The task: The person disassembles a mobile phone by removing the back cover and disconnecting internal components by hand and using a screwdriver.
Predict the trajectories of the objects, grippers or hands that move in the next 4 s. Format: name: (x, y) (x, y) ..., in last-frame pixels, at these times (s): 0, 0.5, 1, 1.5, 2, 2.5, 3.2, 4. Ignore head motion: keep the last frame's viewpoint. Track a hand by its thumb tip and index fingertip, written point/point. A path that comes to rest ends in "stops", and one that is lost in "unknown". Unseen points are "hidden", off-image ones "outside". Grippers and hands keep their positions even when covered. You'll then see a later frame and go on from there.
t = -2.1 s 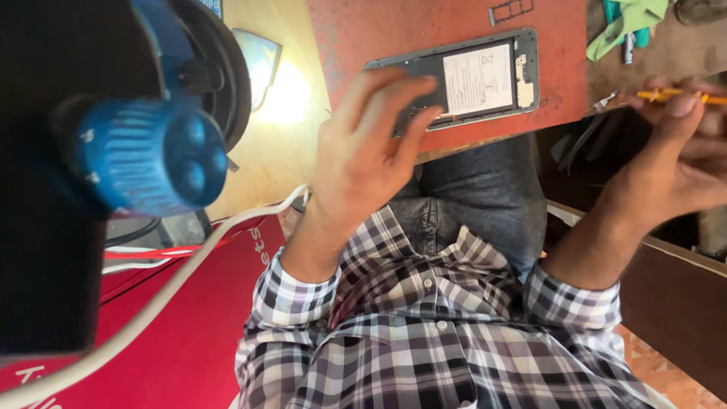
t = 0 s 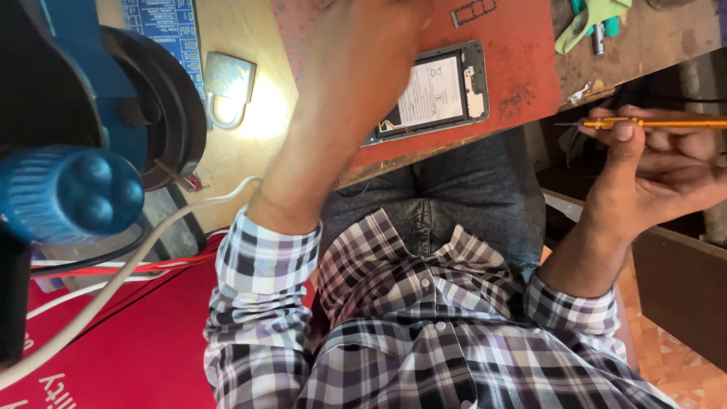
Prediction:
orange precision screwdriver: (653, 123) (657, 126) (653, 129) (548, 201) (531, 211) (519, 210) (505, 84) (513, 88)
right hand: (624, 127)/(719, 130) (633, 127)/(726, 131) (625, 129)/(725, 137) (516, 193)/(636, 207) (495, 211)/(608, 233) (529, 221)/(522, 181) (495, 86)/(543, 71) (495, 85)/(551, 65)

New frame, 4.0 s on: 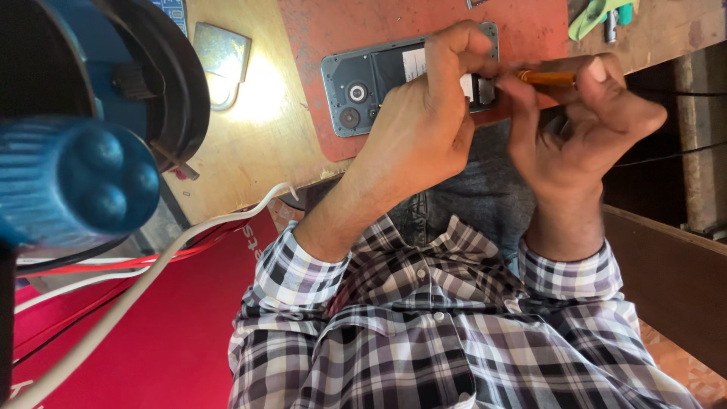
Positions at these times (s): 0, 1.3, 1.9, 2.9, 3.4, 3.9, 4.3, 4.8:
orange precision screwdriver: (545, 78) (526, 50) (532, 54) (631, 144) (513, 219) (498, 214) (495, 213) (451, 210)
left hand: (462, 103)/(464, 42) (382, 20)/(386, 14) (386, 45)/(370, 35) (395, 174)/(352, 159) (436, 188)/(388, 176) (434, 185)/(392, 176) (433, 184)/(391, 176) (413, 185)/(366, 182)
right hand: (521, 74)/(596, 53) (505, 72)/(608, 33) (507, 72)/(592, 33) (577, 138)/(720, 187) (472, 212)/(579, 238) (465, 203)/(527, 217) (463, 200)/(522, 216) (433, 202)/(485, 219)

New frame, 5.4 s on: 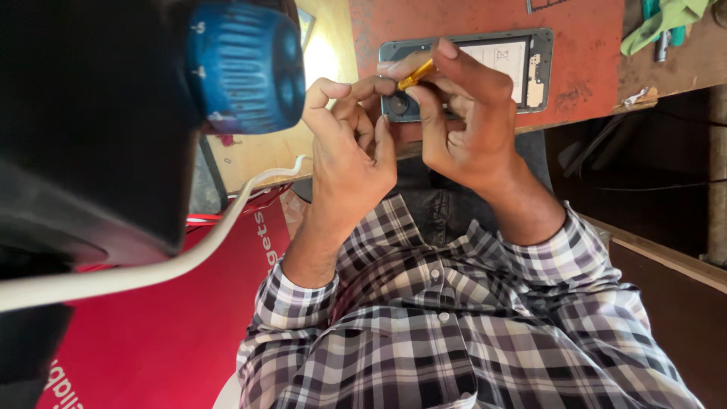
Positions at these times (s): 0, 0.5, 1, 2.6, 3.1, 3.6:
smartphone with back cover removed: (477, 62) (477, 62) (497, 71) (470, 68) (471, 65) (472, 56)
orange precision screwdriver: (416, 75) (407, 76) (398, 68) hidden hidden hidden
left hand: (385, 118)/(350, 88) (381, 119)/(350, 93) (415, 125)/(343, 51) (428, 119)/(373, 43) (429, 117)/(376, 44) (429, 112)/(378, 43)
right hand: (417, 87)/(444, 49) (406, 85)/(426, 52) (382, 90)/(411, 37) (660, 4)/outside unknown

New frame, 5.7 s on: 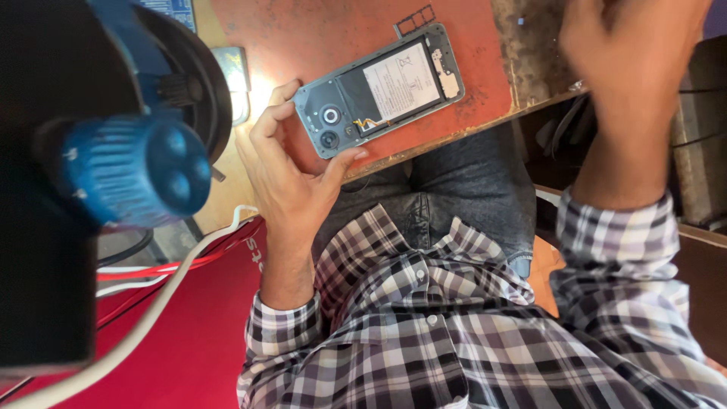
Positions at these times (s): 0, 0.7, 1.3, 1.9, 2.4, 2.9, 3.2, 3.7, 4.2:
smartphone with back cover removed: (379, 91) (388, 116) (371, 111) (407, 132) (403, 139) (422, 139) (421, 141) (419, 141) (402, 157)
black SIM card tray: (415, 22) (415, 22) (447, 80) (482, 143) (427, 163) (392, 202) (415, 211) (374, 214) (345, 249)
left hand: (367, 146)/(290, 110) (374, 176)/(327, 119) (345, 147)/(310, 116) (357, 143)/(356, 135) (390, 163)/(367, 143) (385, 161)/(371, 154) (386, 159)/(373, 154) (389, 165)/(371, 158) (381, 182)/(361, 175)
right hand: outside (513, 3)/outside (441, 5)/outside (493, 132)/(527, 110) (454, 145)/(477, 133) (415, 185)/(444, 190) (442, 175)/(452, 179) (403, 178)/(425, 196) (397, 194)/(421, 215)

